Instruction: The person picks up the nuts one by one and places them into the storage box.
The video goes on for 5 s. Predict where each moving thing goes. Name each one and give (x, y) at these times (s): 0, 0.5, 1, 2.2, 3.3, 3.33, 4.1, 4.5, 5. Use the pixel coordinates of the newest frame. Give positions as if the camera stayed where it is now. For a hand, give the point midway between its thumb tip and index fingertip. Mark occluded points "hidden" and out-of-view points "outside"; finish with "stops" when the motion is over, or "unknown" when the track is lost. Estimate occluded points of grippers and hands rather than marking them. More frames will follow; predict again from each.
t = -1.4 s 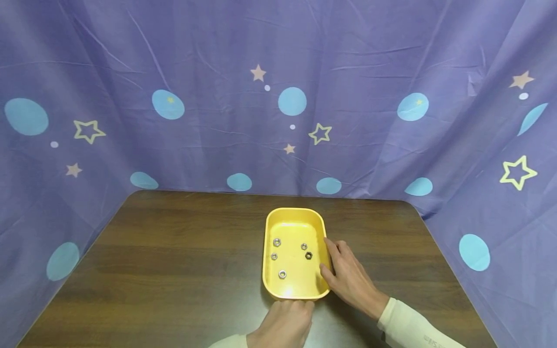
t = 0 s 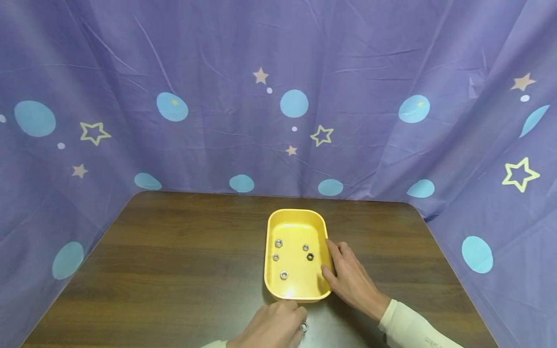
silver hex nut: (304, 327) (304, 319) (301, 289) (291, 261) (293, 256) (293, 256) (295, 257) stops
left hand: (295, 331) (297, 323) (292, 292) (282, 263) (283, 256) (283, 256) (286, 258) stops

